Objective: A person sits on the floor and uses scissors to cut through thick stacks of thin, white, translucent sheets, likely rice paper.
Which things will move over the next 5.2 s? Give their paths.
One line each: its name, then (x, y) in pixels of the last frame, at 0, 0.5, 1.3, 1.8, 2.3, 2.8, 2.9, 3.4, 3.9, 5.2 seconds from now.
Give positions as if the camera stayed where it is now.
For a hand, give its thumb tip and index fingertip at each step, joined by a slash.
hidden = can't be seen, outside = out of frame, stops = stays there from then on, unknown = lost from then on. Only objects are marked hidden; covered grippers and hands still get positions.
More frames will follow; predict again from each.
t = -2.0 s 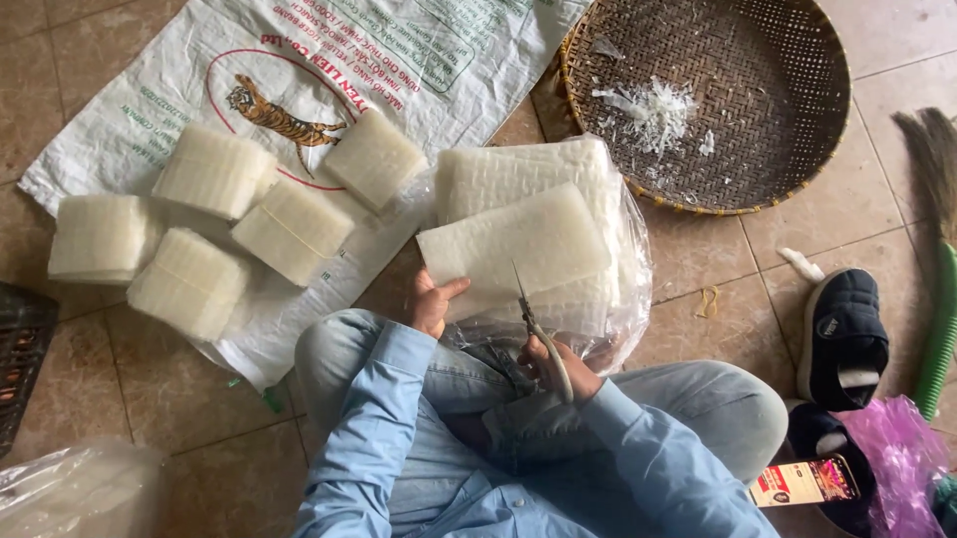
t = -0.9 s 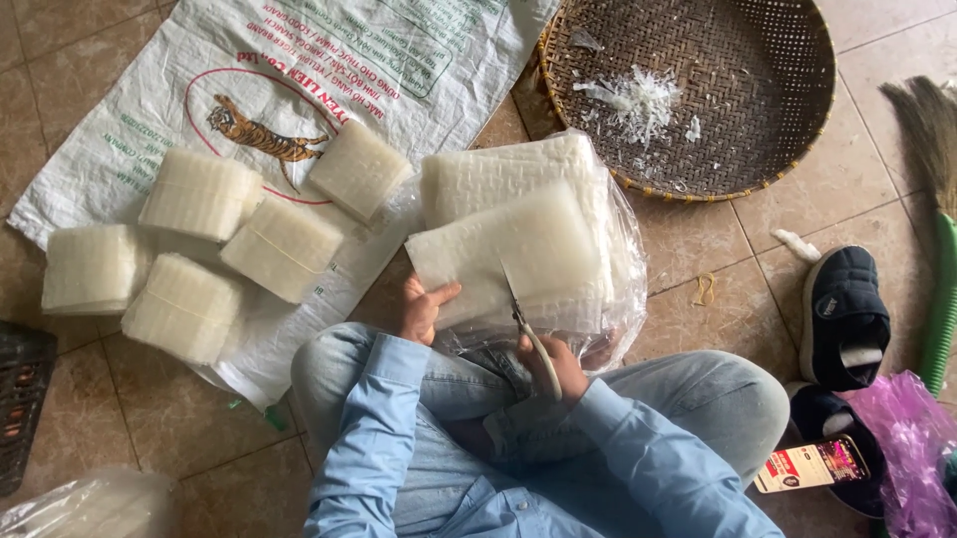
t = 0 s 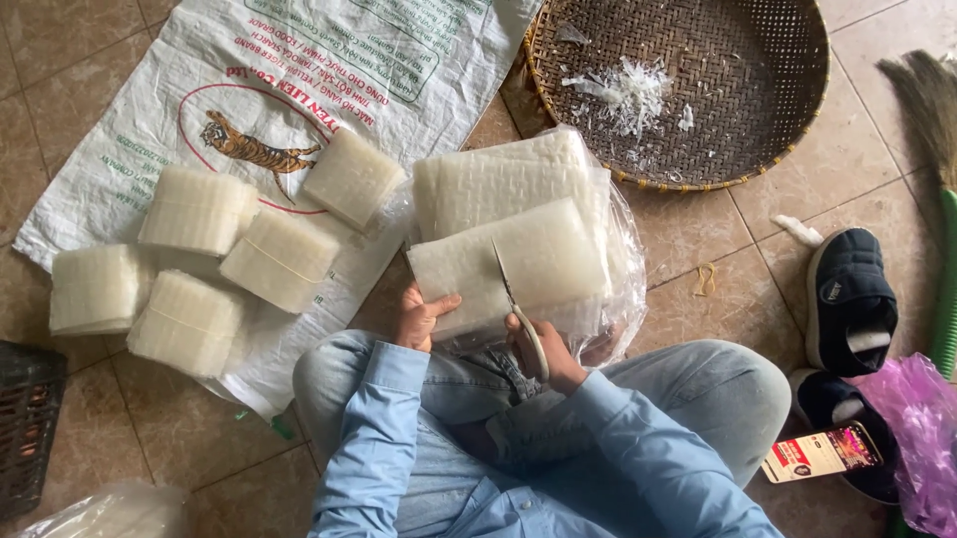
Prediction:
metal scissors: (519, 314) (516, 302) (537, 291) (519, 301) (520, 306) (550, 299) (584, 285) (573, 255) (590, 264) (628, 239)
narrow stack of rice paper: (505, 269) (505, 270) (463, 276) (487, 266) (484, 276) (452, 291) (477, 280) (531, 259) (539, 251) (342, 182)
large stack of rice paper: (501, 173) (501, 173) (501, 173) (501, 173) (501, 173) (501, 173) (501, 173) (501, 173) (501, 173) (511, 234)
left hand: (461, 296)/(443, 281) (460, 301)/(443, 287) (459, 298)/(437, 280) (454, 300)/(434, 281) (448, 309)/(427, 294) (454, 313)/(430, 296) (479, 301)/(455, 281) (532, 279)/(491, 259) (530, 268)/(505, 253) (446, 259)/(422, 253)
right hand: (509, 314)/(512, 347) (507, 289)/(520, 349) (520, 298)/(540, 320) (511, 298)/(516, 336) (510, 317)/(531, 343) (527, 305)/(538, 318) (560, 281)/(581, 294) (577, 280)/(589, 274) (586, 274)/(599, 271) (612, 255)/(626, 256)

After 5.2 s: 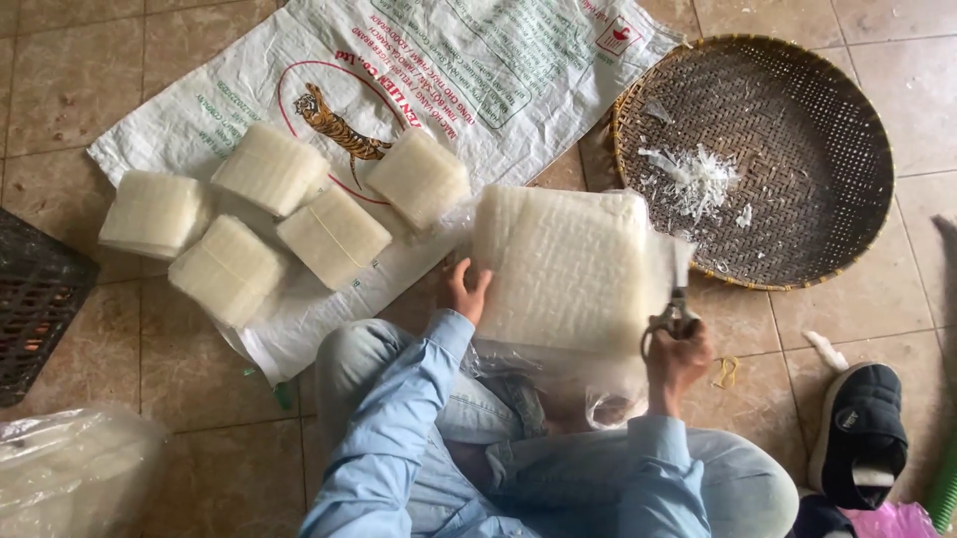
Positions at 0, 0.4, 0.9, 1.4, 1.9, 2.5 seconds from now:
metal scissors: (676, 306) (686, 301) (729, 286) (698, 265) (677, 262) (669, 267)
large stack of rice paper: (561, 269) (568, 271) (599, 268) (577, 267) stops
left hand: (492, 275)/(470, 262) (501, 253)/(484, 244) (519, 252)/(502, 243) (507, 243)/(499, 232) (516, 232)/(503, 235) (533, 256)/(516, 236)
right hand: (655, 317)/(669, 322) (651, 308)/(676, 316) (685, 282)/(704, 284) (662, 273)/(686, 273) (650, 280)/(676, 287) (643, 280)/(669, 286)

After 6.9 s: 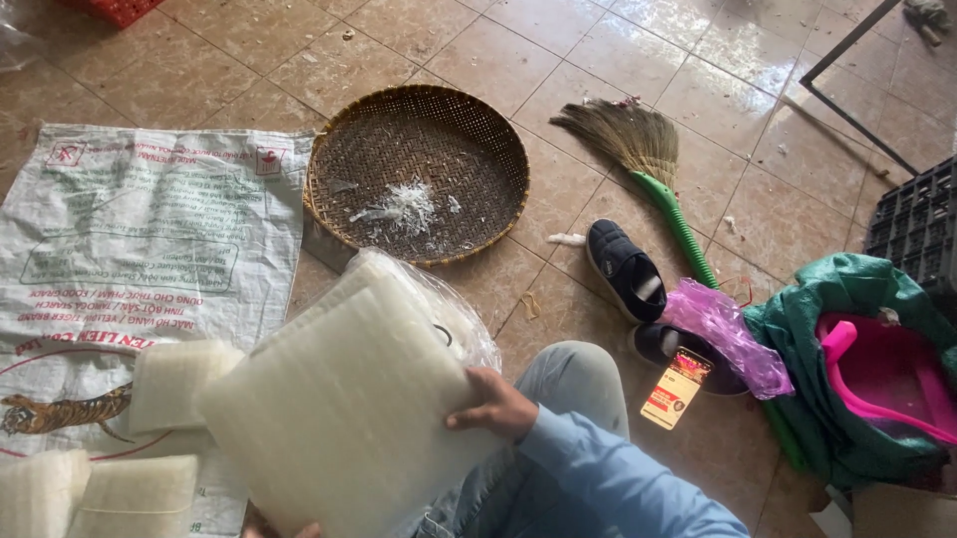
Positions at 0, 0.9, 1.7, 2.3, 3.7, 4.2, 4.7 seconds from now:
metal scissors: (443, 336) (443, 336) (443, 336) (443, 336) (379, 377) (400, 447) (398, 506)
large stack of rice paper: (344, 411) (310, 343) (337, 365) (336, 366) (291, 386) (295, 369) (330, 373)
left hand: (313, 523)/(279, 484) (317, 421)/(292, 419) (324, 437)/(318, 435) (305, 442)/(305, 441) (269, 448)/(255, 449) (267, 424)/(263, 423) (307, 447)/(303, 440)
right hand: (452, 425)/(439, 386) (416, 336)/(412, 312) (410, 357)/(415, 337) (417, 310)/(422, 327) (438, 372)/(427, 355) (499, 474)/(489, 460) (458, 537)/outside

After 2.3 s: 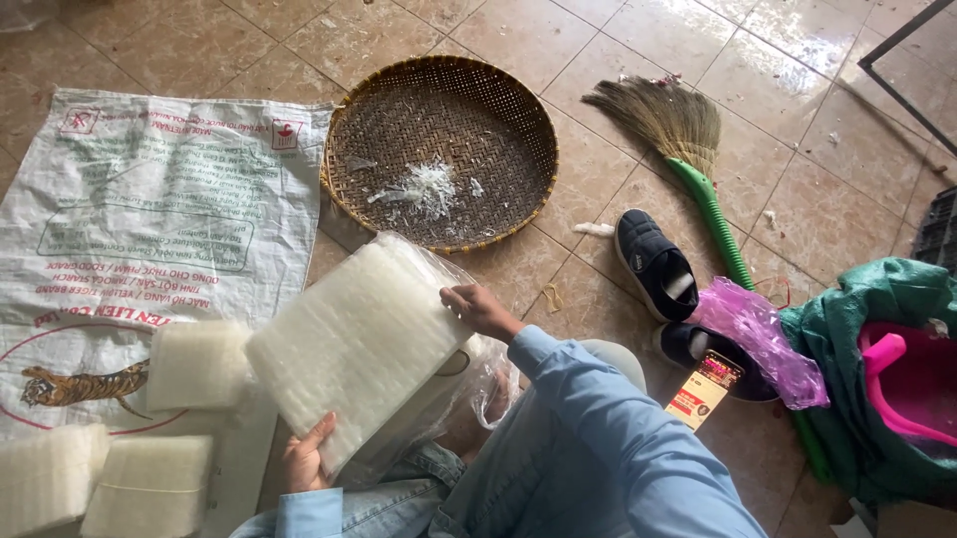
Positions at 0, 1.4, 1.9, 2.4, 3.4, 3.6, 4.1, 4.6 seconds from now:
metal scissors: (455, 362) (409, 375) (430, 457) (426, 506) (330, 502) (338, 493) (343, 487) (360, 484)
large stack of rice paper: (359, 347) (314, 365) (318, 349) (353, 352) (359, 364) stops
left hand: (326, 420)/(326, 418) (292, 426)/(278, 425) (291, 403)/(287, 401) (328, 424)/(324, 417) (344, 431)/(327, 437) (343, 431)/(327, 436) (338, 437)/(328, 433) (339, 444)/(332, 435)
right hand: (442, 294)/(446, 311) (460, 357)/(450, 339) (523, 468)/(512, 452) (476, 524)/outside (424, 463)/(425, 499) (428, 462)/(428, 496) (431, 462)/(428, 496) (438, 464)/(438, 491)

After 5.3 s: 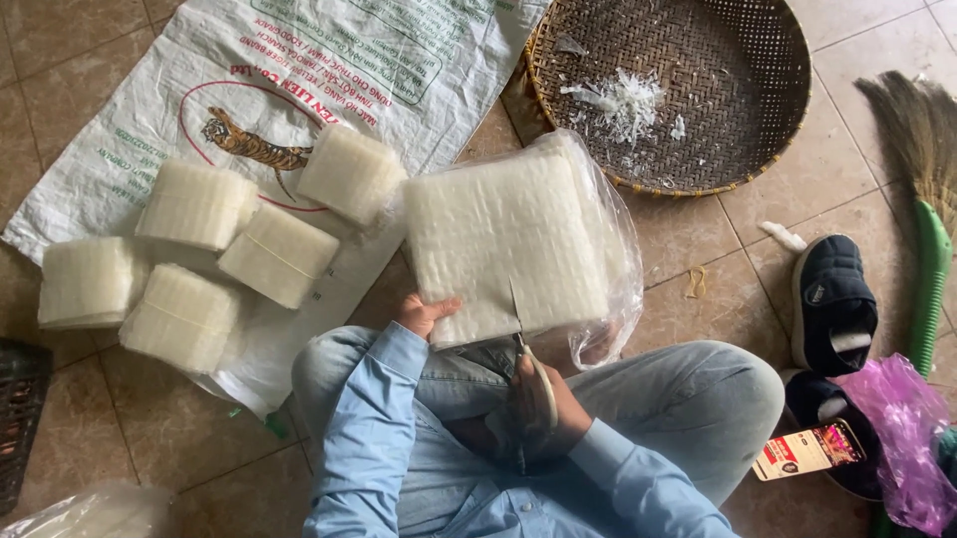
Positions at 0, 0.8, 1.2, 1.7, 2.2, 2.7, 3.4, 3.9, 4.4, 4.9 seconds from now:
metal scissors: (526, 353) (522, 333) (517, 313) (514, 316) (513, 289) (514, 289) (511, 266) (509, 245) (510, 230) (520, 231)
large stack of rice paper: (505, 250) (503, 250) (505, 252) (503, 261) (501, 256) (501, 258) (499, 259) (498, 260) (489, 260) (462, 263)
right hand: (523, 363)/(514, 372) (514, 339)/(512, 371) (518, 308)/(506, 362) (517, 315)/(508, 358) (518, 279)/(488, 312) (517, 286)/(506, 320) (509, 259)/(504, 313) (507, 237)/(505, 293) (514, 226)/(485, 259) (511, 256)/(507, 267)

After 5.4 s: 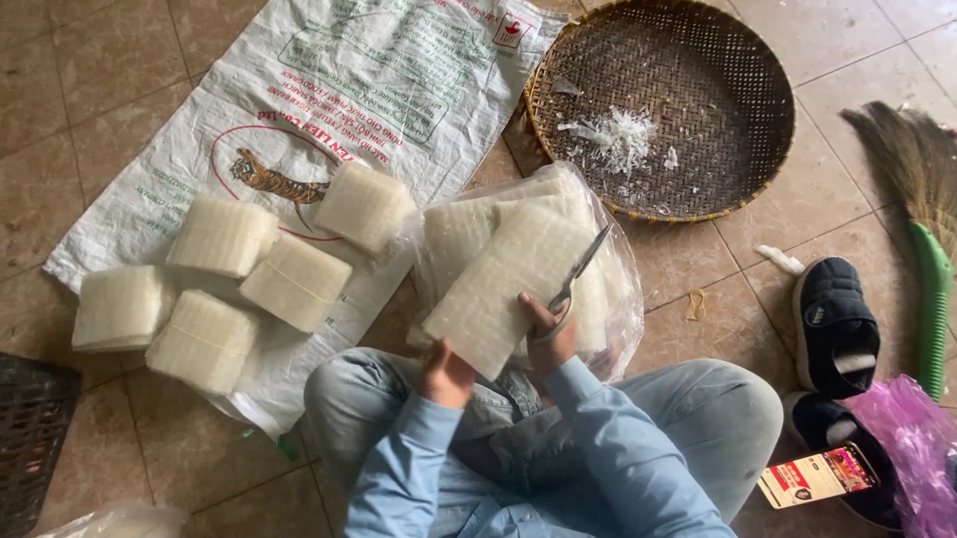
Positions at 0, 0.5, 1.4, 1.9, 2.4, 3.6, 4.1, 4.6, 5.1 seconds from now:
metal scissors: (568, 284) (565, 363) (528, 366) (519, 355) (514, 331) (564, 297) (557, 270) (551, 275) (561, 281)
large stack of rice paper: (508, 288) (480, 286) (493, 292) (494, 299) (496, 302) (453, 301) (511, 284) (511, 284) (348, 200)
left hand: (449, 323)/(465, 314) (440, 314)/(430, 306) (455, 321)/(440, 311) (456, 326)/(440, 313) (458, 330)/(441, 319) (450, 317)/(433, 308) (511, 301)/(475, 293) (511, 297)/(477, 278) (348, 203)/(319, 217)
right hand: (515, 287)/(527, 281) (562, 376)/(554, 389) (516, 376)/(529, 405) (506, 363)/(519, 395) (503, 331)/(510, 374) (538, 297)/(560, 308) (554, 298)/(570, 292) (547, 305)/(564, 299) (539, 298)/(571, 306)

